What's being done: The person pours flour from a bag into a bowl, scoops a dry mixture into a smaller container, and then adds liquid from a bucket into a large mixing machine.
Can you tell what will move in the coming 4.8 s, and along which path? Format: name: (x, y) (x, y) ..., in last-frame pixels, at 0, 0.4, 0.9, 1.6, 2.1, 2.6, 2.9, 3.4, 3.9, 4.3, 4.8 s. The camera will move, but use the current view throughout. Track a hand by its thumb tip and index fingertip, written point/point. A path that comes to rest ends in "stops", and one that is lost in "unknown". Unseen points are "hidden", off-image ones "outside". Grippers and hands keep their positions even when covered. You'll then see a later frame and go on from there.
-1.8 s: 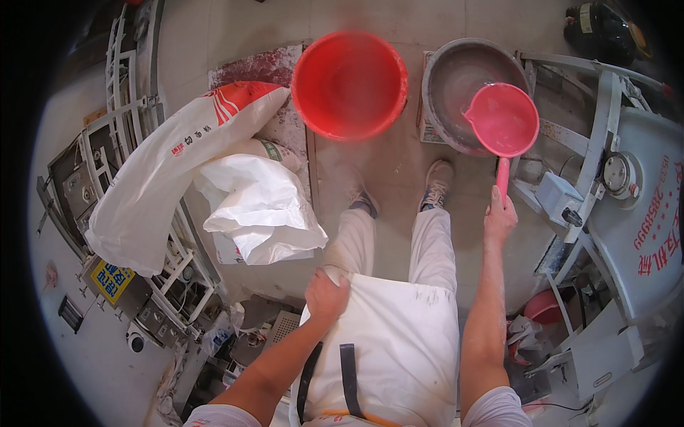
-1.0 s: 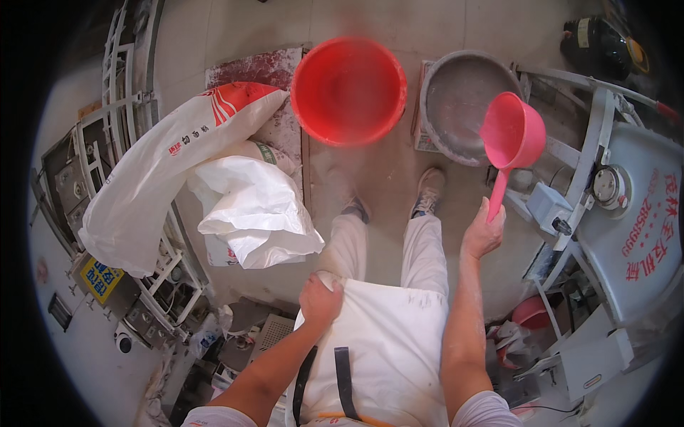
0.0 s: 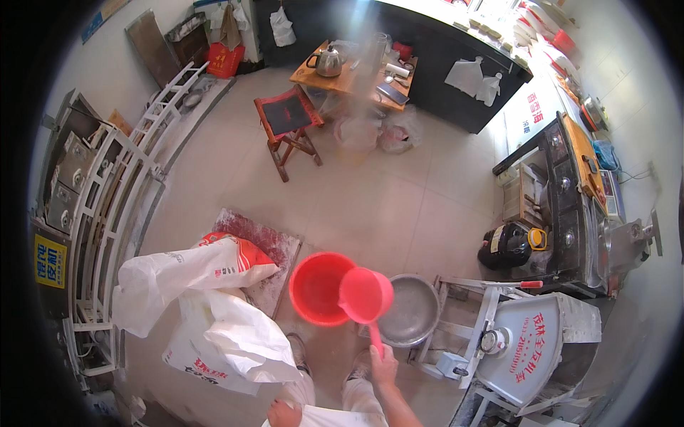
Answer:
pink plastic water ladle: (366, 298) (323, 294) (322, 286) (319, 285) (319, 285) (320, 286) (321, 290) (345, 303) (404, 322) (415, 329) (416, 331)
right hand: (373, 348)/(380, 345) (339, 328)/(346, 318) (331, 305)/(336, 300) (330, 304)/(333, 296) (332, 305)/(336, 297) (337, 315)/(344, 312) (344, 326)/(347, 318) (364, 351)/(367, 340) (398, 366)/(402, 360) (403, 368)/(407, 365) (402, 367)/(407, 365)

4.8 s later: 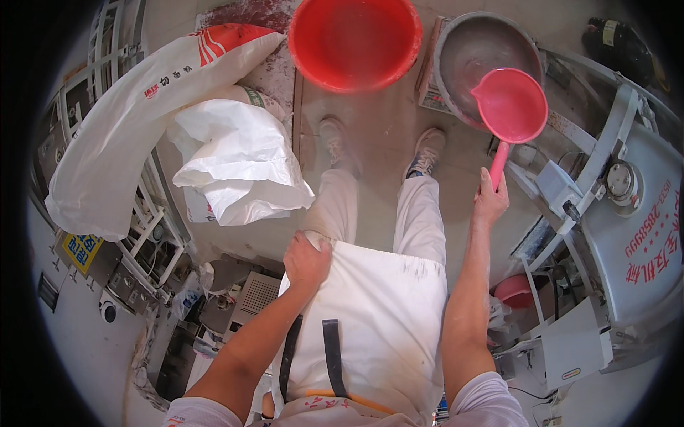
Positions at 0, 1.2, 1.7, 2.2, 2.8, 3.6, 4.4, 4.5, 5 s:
pink plastic water ladle: (511, 109) (525, 112) (495, 83) (375, 43) (335, 42) (426, 39) (554, 106) (551, 107) (522, 109)
right hand: (486, 168)/(492, 165) (490, 173)/(505, 170) (470, 163)/(477, 156) (389, 111)/(405, 100) (398, 113)/(388, 84) (423, 135)/(442, 112) (509, 158)/(534, 156) (507, 159)/(531, 157) (490, 171)/(506, 163)

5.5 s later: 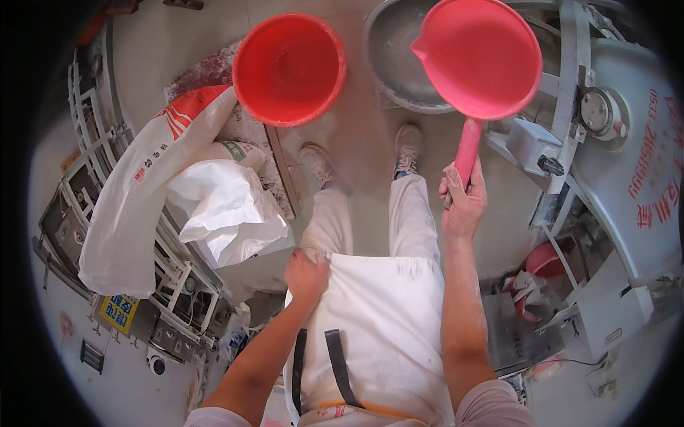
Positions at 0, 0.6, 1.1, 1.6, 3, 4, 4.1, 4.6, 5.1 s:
pink plastic water ladle: (479, 64) (579, 49) hidden hidden hidden hidden hidden hidden hidden
left hand: (319, 257)/(304, 257) (301, 213)/(289, 187) (326, 358)/(322, 343) outside unknown
right hand: (453, 169)/(467, 147) (506, 300)/(514, 234) (554, 379)/(550, 353) outside/(505, 414) unknown

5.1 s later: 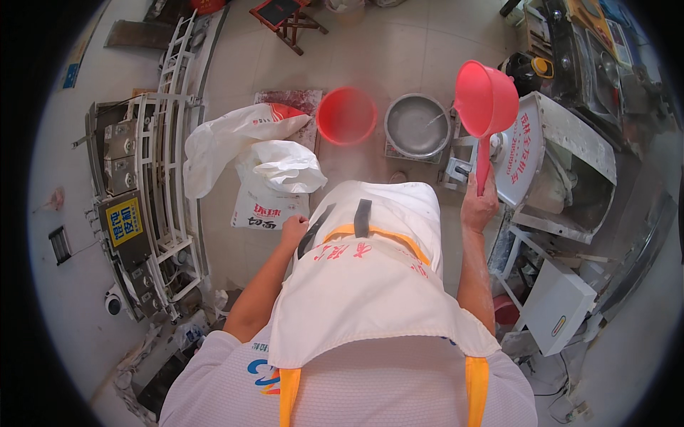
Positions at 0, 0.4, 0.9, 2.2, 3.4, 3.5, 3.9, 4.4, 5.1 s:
pink plastic water ladle: (486, 104) (484, 104) (453, 111) (435, 102) (386, 112) (386, 112) (374, 113) (376, 112) (408, 107)
left hand: (306, 223)/(306, 221) (306, 223)/(306, 222) (324, 189)/(322, 188) (367, 165)/(374, 151) (374, 156)/(396, 143) (373, 156)/(393, 146) (366, 156)/(382, 132) (365, 160)/(382, 137) (351, 173)/(353, 160)
right hand: (474, 175)/(490, 163) (472, 177)/(490, 163) (465, 183)/(471, 172) (446, 190)/(454, 174) (430, 208)/(439, 182) (429, 207)/(439, 181) (421, 206)/(430, 178) (425, 204)/(435, 177) (441, 196)/(449, 175)

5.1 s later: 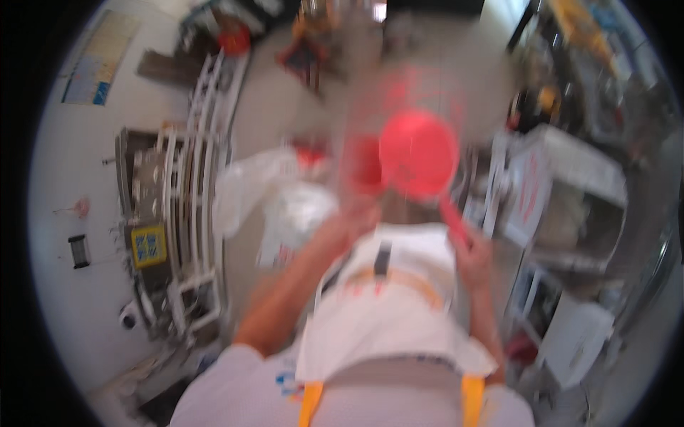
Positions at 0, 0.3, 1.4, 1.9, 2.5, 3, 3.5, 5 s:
pink plastic water ladle: (419, 158) (440, 161) (428, 144) (390, 147) (380, 156) (408, 158) (454, 169) (453, 173)
left hand: (369, 220)/(371, 208) (332, 249)/(331, 249) (326, 282)/(320, 281) (347, 276)/(345, 283) (352, 277)/(352, 280) (351, 277)/(350, 278) (350, 273)/(349, 276) (350, 271)/(348, 276)
right hand: (451, 240)/(459, 220) (458, 231)/(462, 217) (429, 195)/(432, 189) (391, 185)/(400, 174) (390, 192)/(390, 177) (404, 194)/(408, 189) (440, 201)/(451, 197) (435, 205)/(442, 202)

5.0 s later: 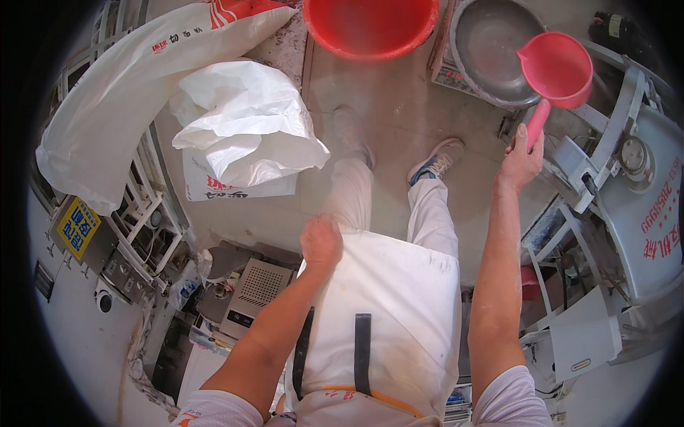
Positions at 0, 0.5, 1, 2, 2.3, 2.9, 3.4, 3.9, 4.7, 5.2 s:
pink plastic water ladle: (556, 74) (558, 77) (561, 76) (560, 66) (520, 28) (385, 20) (368, 3) (368, 3) hidden hidden
round metal basin: (501, 50) (501, 50) (501, 50) (501, 50) (501, 50) (501, 50) (501, 50) (499, 51) (536, 56) (645, 226)
left hand: (332, 218)/(328, 223) (332, 220)/(329, 221) (332, 219)/(329, 221) (331, 220)/(328, 223) (331, 219)/(327, 222) (341, 217)/(337, 221) (472, 20)/(470, 9) outside outside unknown
right hand: (523, 126)/(531, 120) (523, 130)/(540, 128) (524, 129)/(543, 127) (526, 124)/(530, 118) (494, 110)/(499, 101) (384, 73)/(397, 77) (526, 114)/(521, 113) (534, 103)/(531, 95) (568, 145)/(556, 134) (604, 307)/(599, 281)

